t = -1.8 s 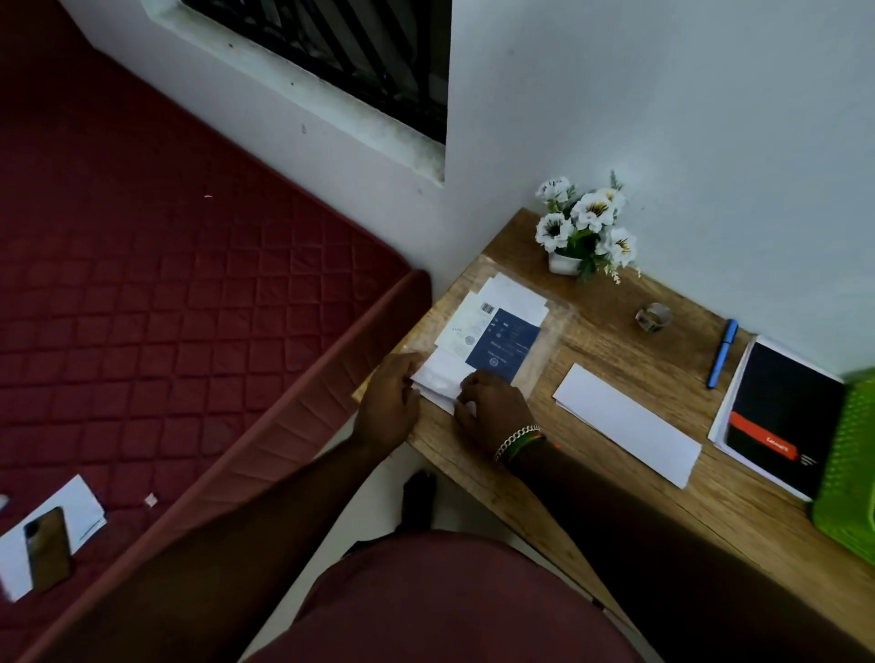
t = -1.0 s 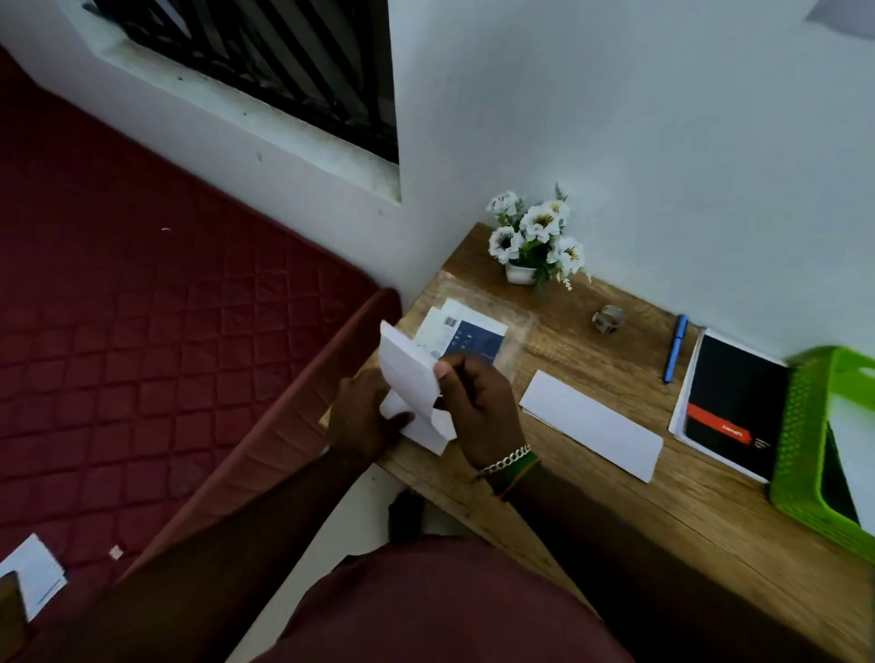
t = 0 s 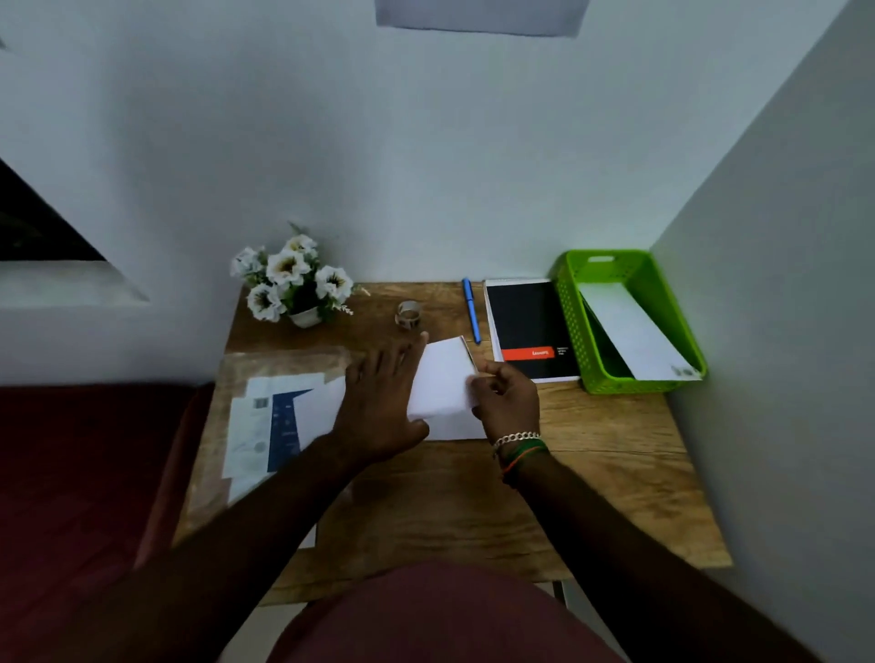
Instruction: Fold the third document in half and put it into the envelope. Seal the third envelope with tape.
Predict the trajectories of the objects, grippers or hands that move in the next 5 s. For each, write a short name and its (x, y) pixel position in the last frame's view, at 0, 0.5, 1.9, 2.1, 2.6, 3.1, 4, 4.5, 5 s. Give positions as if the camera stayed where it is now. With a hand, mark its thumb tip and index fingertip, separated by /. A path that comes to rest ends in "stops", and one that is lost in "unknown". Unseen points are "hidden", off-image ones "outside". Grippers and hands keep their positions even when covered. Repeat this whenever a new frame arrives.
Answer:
white envelope: (410, 390) (407, 400) (357, 393) (360, 389) (353, 388) (381, 410) stops
folded white document: (455, 428) (455, 428) (480, 351) (461, 358) (473, 375) (476, 398) hidden hidden hidden
left hand: (426, 426)/(420, 333) (422, 445)/(416, 344) (379, 431)/(365, 342) (381, 427)/(365, 339) (375, 424)/(362, 333) (411, 452)/(411, 362) (437, 443)/(425, 348) (447, 435)/(431, 344) (444, 434)/(445, 371)
right hand: (471, 377)/(472, 366) (456, 398)/(451, 386) (504, 366)/(501, 363) (498, 371)/(494, 363) (509, 379)/(506, 368) (485, 383)/(480, 370) (493, 372)/(489, 367) (460, 390)/(467, 387) (464, 382)/(461, 380)

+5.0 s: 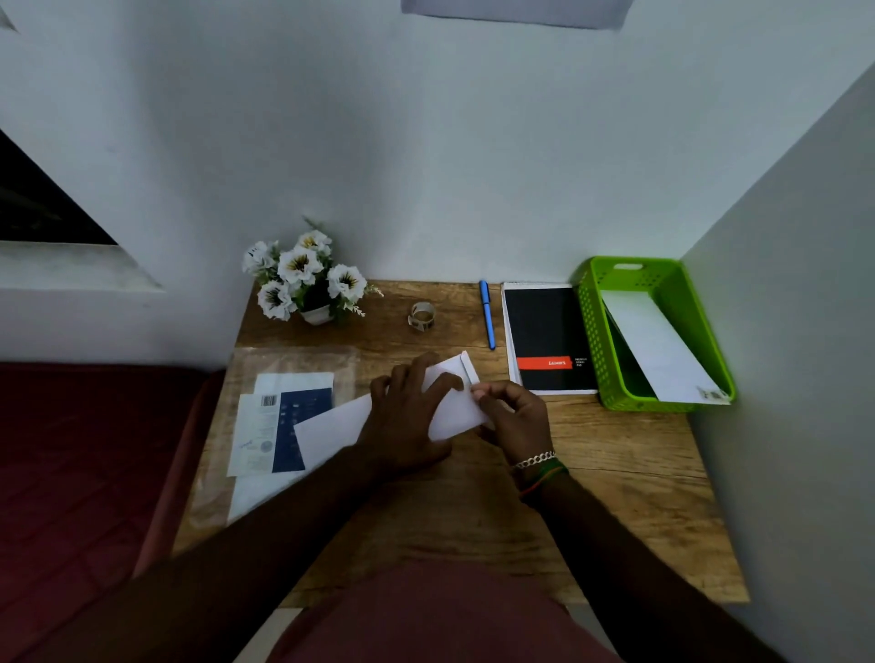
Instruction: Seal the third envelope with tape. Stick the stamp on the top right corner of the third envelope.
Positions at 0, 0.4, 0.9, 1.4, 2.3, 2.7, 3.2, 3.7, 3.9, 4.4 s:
white envelope: (390, 414) (392, 409) (478, 316) (441, 390) (412, 389) (422, 395) stops
small roll of clear tape: (421, 316) (421, 316) (421, 316) (421, 316) (421, 316) (420, 315) (427, 364) (417, 379) (423, 381) (430, 378)
small postage stamp: hidden hidden hidden hidden hidden hidden (427, 358) (412, 371) (423, 372) (429, 366)
left hand: (453, 446)/(457, 381) (467, 437)/(468, 372) (484, 335)/(482, 317) (375, 373)/(373, 367) (424, 424)/(426, 378) (426, 419)/(423, 377) (428, 381)/(418, 332) (416, 380)/(418, 358) (423, 375)/(424, 356) (421, 367)/(431, 353)
right hand: (476, 394)/(473, 391) (481, 394)/(489, 385) (463, 364)/(472, 363) (509, 392)/(516, 381) (472, 392)/(474, 390) (425, 330)/(429, 316) (439, 369)/(440, 376) (452, 359)/(451, 358) (432, 367)/(431, 359) (438, 358)/(438, 357)

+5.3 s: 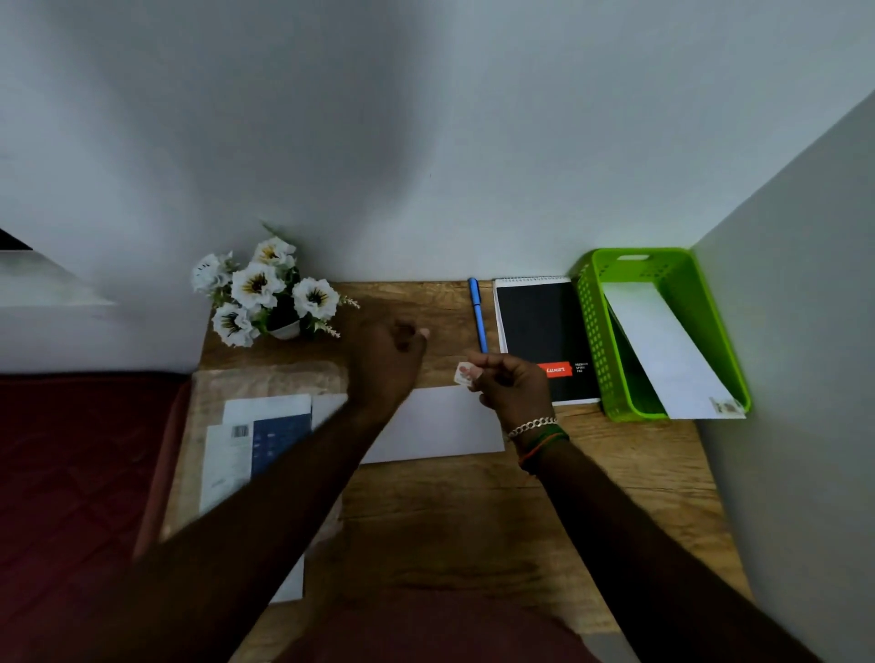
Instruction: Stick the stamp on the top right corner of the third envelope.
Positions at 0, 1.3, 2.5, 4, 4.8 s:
small postage stamp: (468, 373) (496, 424) (480, 430) (476, 432) (484, 433)
left hand: (427, 331)/(417, 332) (465, 421)/(454, 399) (472, 447)/(465, 425) (473, 441)/(474, 428) (475, 442)/(475, 424)
right hand: (470, 371)/(472, 361) (491, 420)/(494, 424) (480, 421)/(487, 419) (478, 423)/(486, 425) (502, 441)/(502, 433)

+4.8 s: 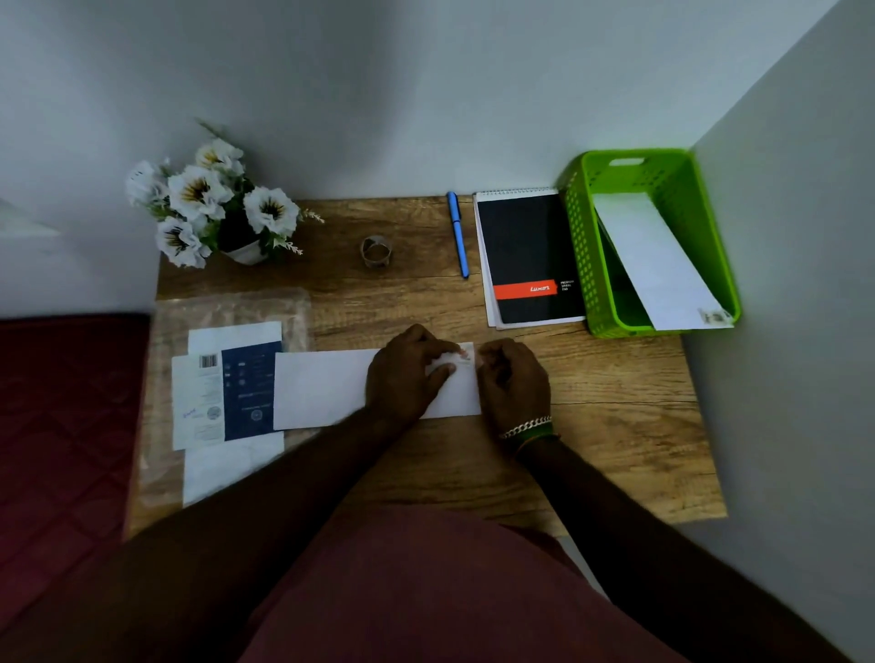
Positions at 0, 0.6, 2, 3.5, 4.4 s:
right hand: (483, 361)/(484, 354) (468, 359)/(471, 352) (463, 359)/(477, 344) (472, 369)/(484, 351) (467, 350)/(487, 343)

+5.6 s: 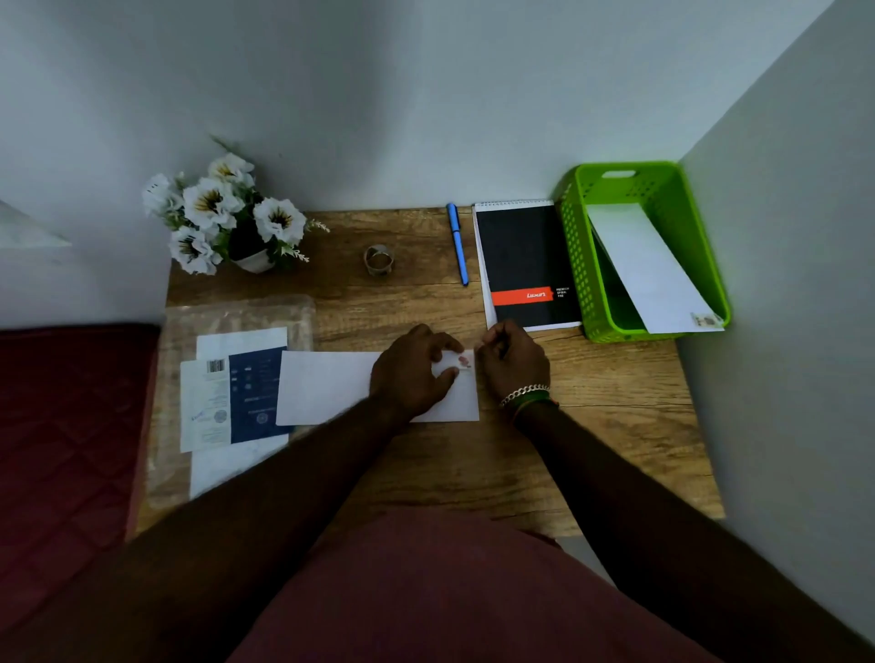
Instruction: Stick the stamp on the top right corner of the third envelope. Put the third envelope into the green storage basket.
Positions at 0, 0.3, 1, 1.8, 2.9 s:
white envelope: (372, 387) (372, 387) (379, 386) (471, 335) (652, 255)
left hand: (461, 369)/(460, 348) (459, 367)/(460, 348) (320, 396)/(281, 364) (423, 231)/(436, 197) (655, 301)/(626, 268)
right hand: (480, 345)/(486, 343) (460, 359)/(481, 345) (468, 397)/(481, 377) (516, 366)/(509, 357) (664, 321)/(671, 301)

